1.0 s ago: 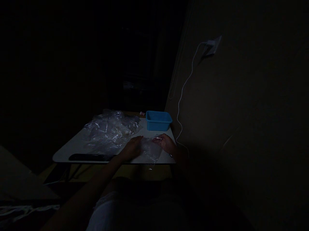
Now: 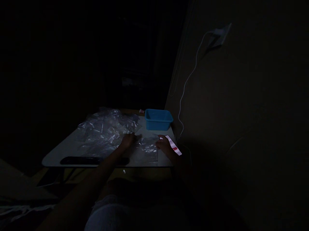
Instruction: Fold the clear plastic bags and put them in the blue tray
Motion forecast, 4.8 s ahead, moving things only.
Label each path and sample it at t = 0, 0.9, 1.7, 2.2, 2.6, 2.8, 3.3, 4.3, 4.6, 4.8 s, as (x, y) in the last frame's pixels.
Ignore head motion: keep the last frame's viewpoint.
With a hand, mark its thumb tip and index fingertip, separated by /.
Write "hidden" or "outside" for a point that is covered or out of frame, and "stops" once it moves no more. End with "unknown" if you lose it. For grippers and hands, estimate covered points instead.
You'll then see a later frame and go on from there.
right hand: (155, 143)/(157, 136) (152, 147)/(149, 147) (151, 147)/(150, 148) (148, 150)/(144, 149) (145, 144)/(143, 145) (143, 143)/(141, 143) (142, 136)/(140, 136) (155, 147)/(152, 145) (154, 148)/(151, 148) (153, 148)/(150, 147)

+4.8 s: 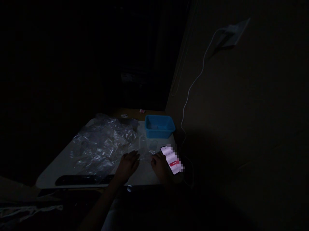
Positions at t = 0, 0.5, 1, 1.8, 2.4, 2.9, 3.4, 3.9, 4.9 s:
left hand: (138, 161)/(141, 155) (138, 161)/(141, 155) (137, 160)/(142, 155) (140, 162)/(141, 155) (140, 165)/(144, 158) (140, 163)/(143, 157) (143, 166)/(148, 156) (144, 168)/(148, 159) (143, 167)/(147, 160)
right hand: (154, 160)/(150, 159) (152, 161)/(149, 159) (153, 160)/(149, 158) (153, 160)/(150, 159) (153, 160)/(150, 159) (154, 160)/(150, 158) (152, 163)/(146, 162) (156, 160)/(151, 154) (157, 160)/(154, 151)

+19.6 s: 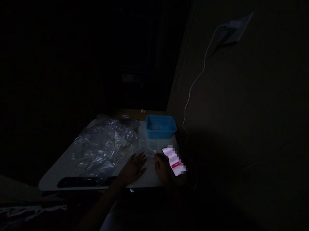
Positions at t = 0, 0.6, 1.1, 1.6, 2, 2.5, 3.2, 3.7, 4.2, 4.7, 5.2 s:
clear plastic bag: (148, 158) (148, 159) (148, 158) (148, 159) (148, 160) (149, 159) (148, 158) (145, 159) (142, 159) (141, 159) (143, 160)
left hand: (145, 170)/(149, 159) (145, 170)/(149, 159) (145, 170)/(149, 159) (145, 169)/(149, 158) (145, 166)/(147, 156) (150, 161)/(152, 153) (150, 160)/(153, 152) (135, 164)/(137, 155) (136, 165)/(138, 156) (138, 168)/(139, 157) (142, 173)/(142, 160)
right hand: (158, 163)/(153, 157) (158, 163)/(153, 156) (158, 163)/(153, 157) (158, 165)/(153, 156) (154, 173)/(151, 166) (155, 174)/(152, 165) (150, 169)/(152, 158) (151, 169)/(152, 157) (138, 161)/(139, 152) (141, 159)/(142, 150) (146, 166)/(145, 156)

